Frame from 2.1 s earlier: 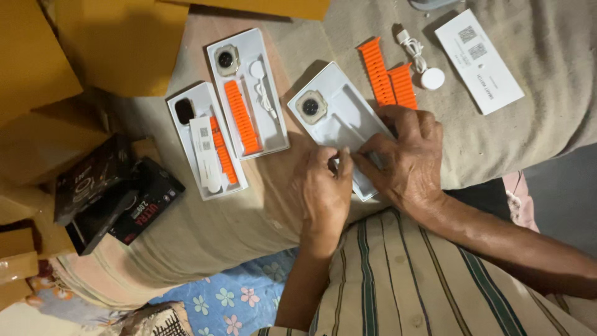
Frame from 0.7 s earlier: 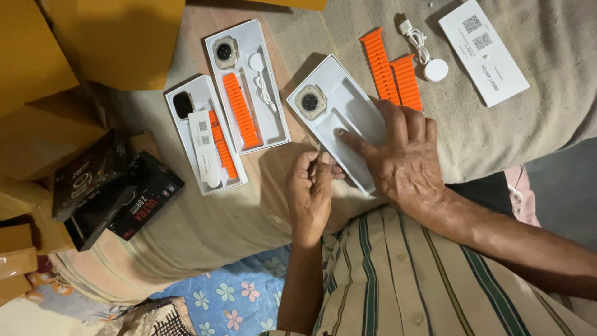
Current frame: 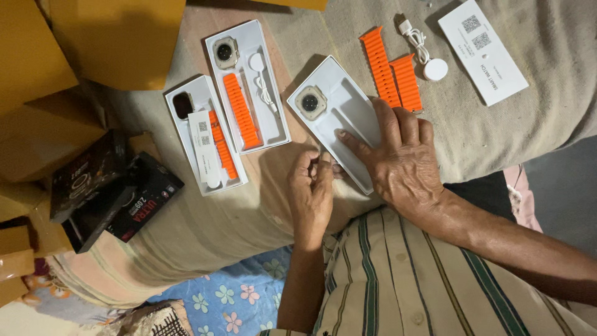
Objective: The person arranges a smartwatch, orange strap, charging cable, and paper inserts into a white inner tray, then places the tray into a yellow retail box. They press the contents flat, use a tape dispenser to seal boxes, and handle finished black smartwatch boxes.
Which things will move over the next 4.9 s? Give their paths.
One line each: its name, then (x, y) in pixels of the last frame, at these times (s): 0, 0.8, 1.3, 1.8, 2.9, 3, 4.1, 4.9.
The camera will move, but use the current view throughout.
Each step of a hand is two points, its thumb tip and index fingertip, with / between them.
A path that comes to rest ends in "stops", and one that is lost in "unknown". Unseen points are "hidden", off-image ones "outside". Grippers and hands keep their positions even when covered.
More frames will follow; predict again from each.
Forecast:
white charging cable: (422, 51) (422, 51) (437, 40) (382, 137) (337, 136) (336, 135) (335, 140) (331, 136)
left hand: (327, 156)/(333, 157) (325, 156)/(329, 156) (327, 154)/(331, 154) (329, 153)/(334, 151) (332, 154)/(334, 152) (332, 154)/(334, 152) (336, 167)/(340, 141) (337, 164)/(337, 129)
right hand: (362, 154)/(344, 132) (439, 87)/(440, 79) (449, 60)/(462, 50) (408, 124)/(382, 119) (353, 152)/(352, 142) (349, 151)/(350, 141) (357, 158)/(358, 146) (351, 175)/(350, 136)

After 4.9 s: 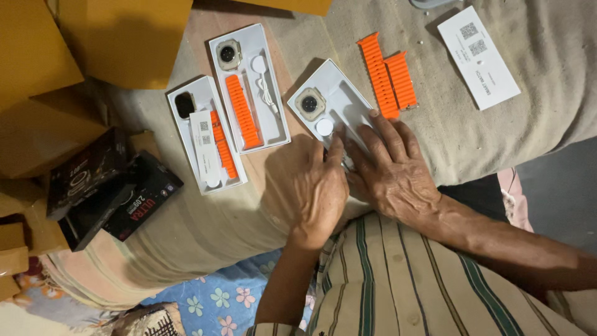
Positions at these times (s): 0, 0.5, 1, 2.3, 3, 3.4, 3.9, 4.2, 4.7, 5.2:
white charging cable: (329, 136) (330, 137) (334, 140) (327, 132) (342, 150) (341, 148) (343, 150) (343, 150) (337, 143) (337, 146)
left hand: (335, 165)/(336, 130) (332, 173)/(329, 138) (327, 172)/(320, 146) (331, 174)/(325, 146) (336, 167)/(328, 128) stops
right hand: (349, 176)/(349, 137) (339, 195)/(341, 131) (337, 193)/(341, 129) (343, 211)/(324, 133) (348, 217)/(342, 135) (353, 215)/(346, 137) (350, 213)/(343, 134) (352, 215)/(347, 138) (351, 211)/(341, 132) (346, 210)/(339, 133)

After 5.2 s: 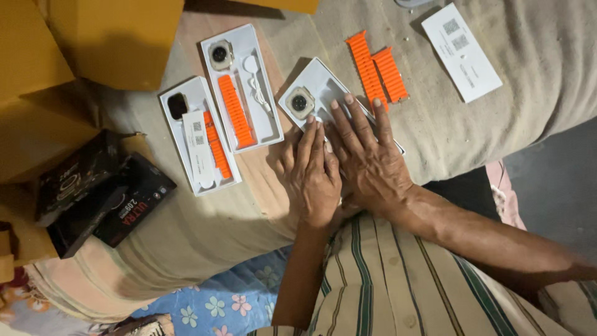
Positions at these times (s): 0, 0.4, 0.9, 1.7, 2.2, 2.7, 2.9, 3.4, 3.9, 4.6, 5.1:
white tray with smartwatch: (340, 124) (340, 124) (340, 124) (340, 124) (340, 124) (324, 130) (329, 131) (336, 107) (353, 95) stops
white charging cable: (328, 142) (333, 145) (330, 139) (331, 143) (332, 146) (319, 112) stops
short orange strap: (390, 76) (390, 76) (390, 76) (390, 76) (390, 76) (390, 76) (390, 76) (386, 68) (392, 75) (400, 84) (411, 75)
long orange strap: (368, 72) (368, 72) (368, 72) (368, 72) (368, 72) (368, 72) (368, 72) (368, 72) (368, 72) (397, 79) (425, 77)
left hand: (328, 148)/(321, 124) (329, 147)/(319, 126) (327, 148)/(318, 125) (330, 134)/(320, 124) (321, 137)/(317, 124) (302, 173)/(285, 152) (315, 164)/(300, 141) (335, 145)/(318, 122) (328, 164)/(325, 148) (354, 169)/(348, 149) (367, 165)/(364, 146)
right hand: (339, 205)/(329, 128) (355, 195)/(342, 140) (345, 219)/(335, 134) (333, 196)/(329, 123) (358, 230)/(360, 150) (365, 167)/(363, 128) (370, 159)/(366, 129) (384, 85)/(405, 73) (360, 68)/(368, 52) (392, 73)/(403, 63) (457, 79)/(489, 45)

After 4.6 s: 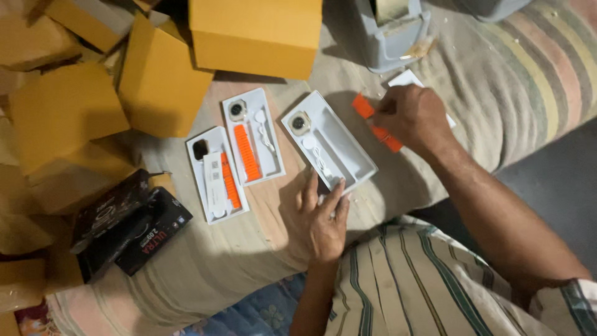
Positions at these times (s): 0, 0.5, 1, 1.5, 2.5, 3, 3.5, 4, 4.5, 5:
long orange strap: (377, 123) (394, 121) stops
white paper insert with QR codes: (410, 84) (426, 98) (423, 98) (412, 108) stops
strip of clear tape: hidden hidden hidden hidden (405, 50) (414, 52) (429, 78) (387, 136) (372, 145) (353, 132)
left hand: (348, 197)/(342, 180) (359, 193)/(355, 176) (360, 193)/(354, 171) (365, 57)/(364, 48) (371, 43)/(380, 60) (407, 43)/(401, 54) (431, 75)/(427, 69) (384, 131)/(387, 117) (357, 177)/(343, 161) (332, 165)/(337, 146)
right hand: (374, 119)/(383, 112) (424, 122)/(445, 97) (418, 121)/(448, 86) outside (419, 44)/(444, 16) (413, 56)/(434, 37) (439, 81)/(432, 69) (406, 150)/(394, 141) (397, 129)/(402, 125) (373, 121)/(380, 114)

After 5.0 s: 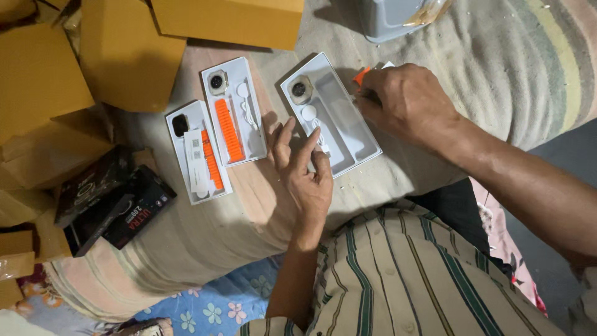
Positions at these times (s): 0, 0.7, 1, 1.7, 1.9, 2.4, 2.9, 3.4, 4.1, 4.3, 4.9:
strip of clear tape: (338, 114) (336, 115) (342, 117) (346, 116) hidden hidden hidden hidden (348, 90) (349, 88) (349, 102)
left hand: (314, 149)/(319, 130) (320, 141)/(325, 124) (332, 137)/(336, 124) (331, 131)/(331, 132) (331, 130)/(337, 130) (326, 132)/(325, 138) (331, 136)/(341, 132) (330, 125)/(338, 125) (339, 111)/(348, 100) (334, 113)/(341, 105) (327, 111)/(331, 113)
right hand: (361, 102)/(370, 93) (353, 106)/(360, 97) (352, 111)/(363, 101) (352, 112)/(360, 103) (358, 112)/(360, 85) (352, 108)/(353, 79) (356, 111)/(354, 73) (356, 105)/(344, 65) (368, 106)/(349, 45) (371, 109)/(345, 45) (376, 99)/(390, 66)

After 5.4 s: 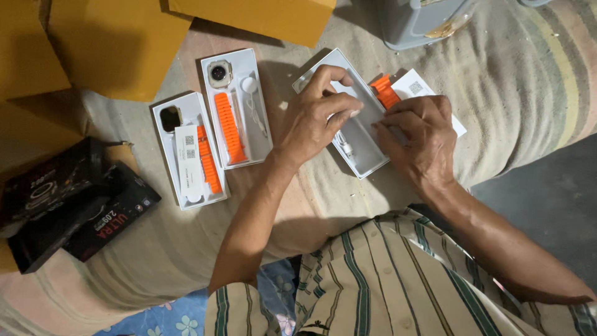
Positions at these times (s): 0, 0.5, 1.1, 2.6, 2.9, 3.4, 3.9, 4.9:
short orange strap: (388, 96) (388, 96) (388, 96) (388, 96) (388, 96) (388, 96) (392, 107) (394, 112)
white paper insert with QR codes: (421, 94) (421, 94) (421, 94) (421, 94) (425, 100) (431, 103) (443, 87) (443, 87)
left hand: (353, 113)/(360, 103) (374, 114)/(350, 136) (362, 118)/(355, 133) (343, 131)/(342, 142) stops
right hand: (380, 129)/(386, 121) (377, 134)/(385, 126) (376, 146)/(382, 131) (397, 139)/(406, 136) (412, 123)/(417, 116) (427, 105)/(442, 98) (392, 129)/(404, 118) (414, 115)/(421, 102)

